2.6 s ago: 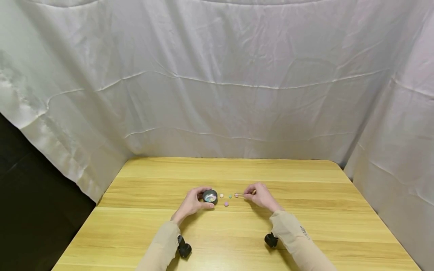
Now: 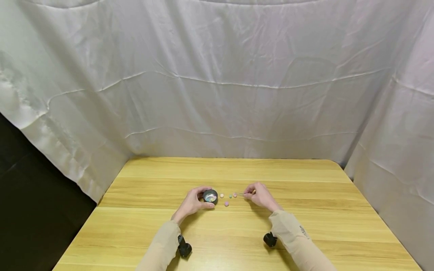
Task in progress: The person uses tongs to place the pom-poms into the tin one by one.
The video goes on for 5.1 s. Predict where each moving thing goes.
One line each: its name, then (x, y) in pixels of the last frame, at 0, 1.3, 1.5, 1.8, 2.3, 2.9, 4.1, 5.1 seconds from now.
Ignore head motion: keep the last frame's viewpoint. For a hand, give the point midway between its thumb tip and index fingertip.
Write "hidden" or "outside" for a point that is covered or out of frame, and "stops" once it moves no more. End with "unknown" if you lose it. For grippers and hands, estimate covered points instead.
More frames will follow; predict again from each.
small thin tongs: (241, 193) (224, 192) (223, 192) (223, 191) (237, 198) (234, 201) (232, 200) (228, 194)
light pink pom-pom: (235, 195) (216, 193) (215, 193) (212, 196) hidden hidden hidden hidden
purple-pink pom-pom: (227, 203) (227, 203) (227, 203) (227, 203) (227, 203) (227, 203) (225, 203) (221, 195)
right hand: (246, 195) (228, 194) (226, 194) (227, 194) (240, 201) (238, 203) (237, 201) (232, 196)

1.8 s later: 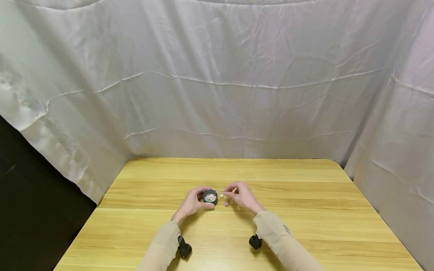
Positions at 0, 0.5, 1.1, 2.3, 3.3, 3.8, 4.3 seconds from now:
small thin tongs: (222, 191) (237, 198) (234, 202) (232, 200) (228, 194) (223, 193) (222, 194)
purple-pink pom-pom: (227, 204) (227, 204) (227, 204) (225, 203) (220, 195) (215, 194) (214, 195)
right hand: (226, 194) (240, 201) (238, 203) (237, 201) (232, 196) (227, 195) (226, 195)

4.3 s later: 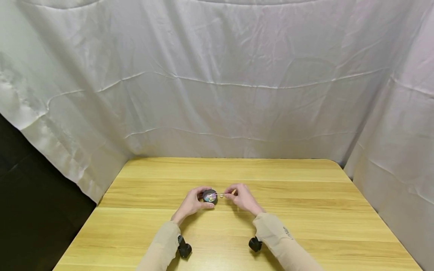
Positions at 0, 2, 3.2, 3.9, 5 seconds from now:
small thin tongs: (222, 193) (236, 195) (235, 193) (231, 191) (222, 190)
tiny green pom-pom: (230, 197) (230, 197) (229, 195) (224, 191) (215, 190)
right hand: (226, 195) (241, 197) (240, 195) (235, 193) (226, 192)

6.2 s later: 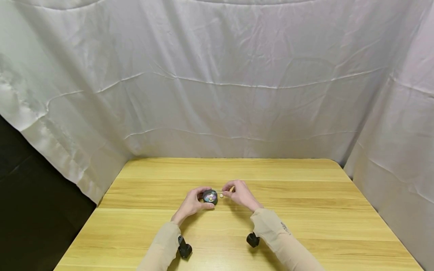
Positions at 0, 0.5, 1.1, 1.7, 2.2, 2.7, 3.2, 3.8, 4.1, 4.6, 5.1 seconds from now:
small thin tongs: (220, 191) (222, 193) (226, 191) (228, 193) (228, 194) (229, 195) (229, 194) (227, 191) (226, 190) (222, 190) (220, 191)
cream pom-pom: (221, 195) (221, 195) (221, 195) (221, 195) (221, 195) (221, 195) (221, 196) (220, 193) (217, 191) (214, 191) (212, 192)
right hand: (224, 193) (225, 194) (231, 192) (232, 194) (233, 196) (232, 197) (233, 196) (232, 193) (230, 192) (226, 191) (224, 191)

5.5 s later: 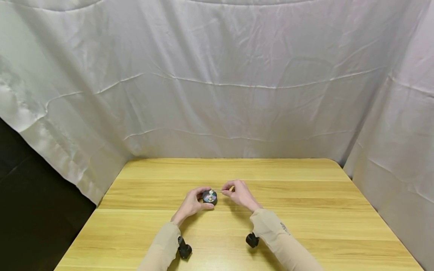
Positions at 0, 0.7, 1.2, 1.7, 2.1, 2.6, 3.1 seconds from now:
small thin tongs: (219, 191) (220, 190) (220, 192) (221, 193) (222, 192) (223, 191) (235, 191)
right hand: (223, 192) (224, 192) (224, 193) (225, 194) (226, 193) (228, 193) (238, 192)

